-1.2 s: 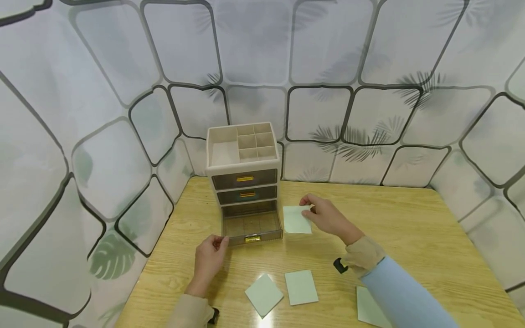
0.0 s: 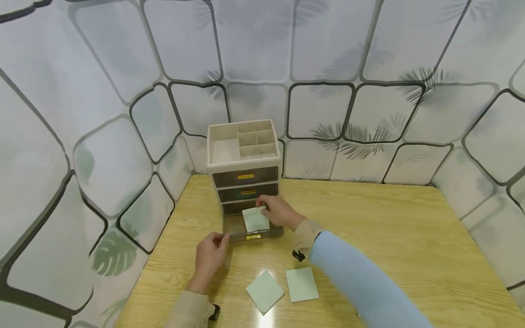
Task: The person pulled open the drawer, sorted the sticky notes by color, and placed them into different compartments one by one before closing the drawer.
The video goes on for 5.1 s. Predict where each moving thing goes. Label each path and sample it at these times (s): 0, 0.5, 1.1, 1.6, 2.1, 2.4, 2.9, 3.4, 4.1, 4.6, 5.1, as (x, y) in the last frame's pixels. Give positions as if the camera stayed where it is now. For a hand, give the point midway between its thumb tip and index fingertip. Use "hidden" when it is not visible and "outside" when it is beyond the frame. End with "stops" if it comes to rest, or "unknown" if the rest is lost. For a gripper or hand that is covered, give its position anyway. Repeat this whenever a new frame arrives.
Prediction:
right hand: (259, 209) (253, 214) (254, 216) (257, 216) (259, 215) (260, 206) (291, 207) (306, 228) (306, 268) (305, 275) (306, 279)

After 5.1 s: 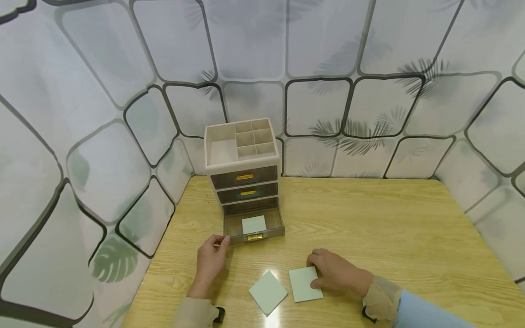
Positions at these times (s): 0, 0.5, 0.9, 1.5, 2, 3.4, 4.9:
pale green sticky note pad: (305, 283) (305, 283) (306, 283) (302, 274) (294, 245) (261, 214) (253, 223)
right hand: (309, 278) (309, 279) (310, 277) (305, 260) (300, 234) (267, 203) (258, 214)

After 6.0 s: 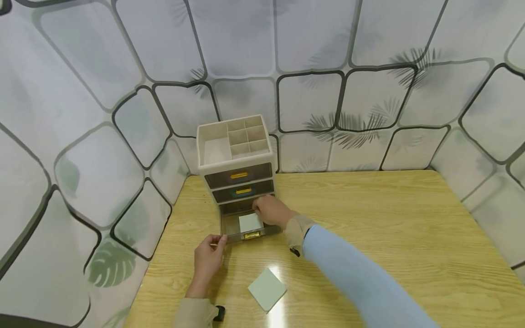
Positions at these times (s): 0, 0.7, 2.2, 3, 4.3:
pale green sticky note pad: (267, 290) (267, 290) (267, 290) (267, 290) (267, 276)
right hand: (254, 210) (249, 230) (269, 281) (270, 282) (266, 261)

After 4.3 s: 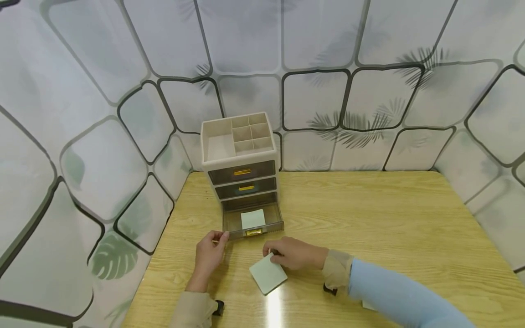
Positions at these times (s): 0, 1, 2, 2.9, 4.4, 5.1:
pale green sticky note pad: (268, 273) (254, 218) stops
right hand: (267, 259) (259, 206) (254, 205) (257, 207) (287, 202) (337, 238)

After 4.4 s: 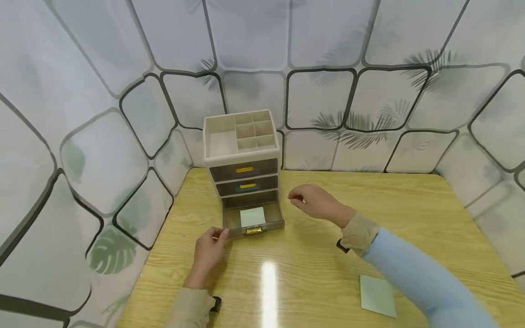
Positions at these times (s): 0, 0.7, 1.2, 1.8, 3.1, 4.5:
pale green sticky note pad: (377, 296) (377, 296) (377, 296) (379, 298) (373, 293) (287, 212)
right hand: (289, 201) (339, 239) (354, 270) (364, 289) (361, 272) (289, 198)

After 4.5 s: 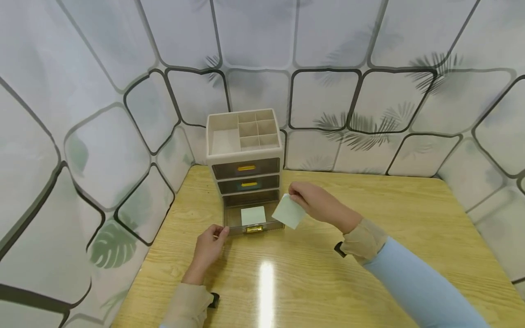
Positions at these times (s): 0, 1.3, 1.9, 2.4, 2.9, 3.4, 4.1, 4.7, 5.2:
pale green sticky note pad: (289, 211) (253, 213) stops
left hand: (227, 229) (227, 229) (227, 230) (227, 229) (227, 230) (220, 225) (205, 167) (232, 149) (242, 154)
right hand: (291, 198) (245, 205) (243, 208) (243, 208) (250, 208) (261, 210) (262, 245) (256, 240) (254, 234)

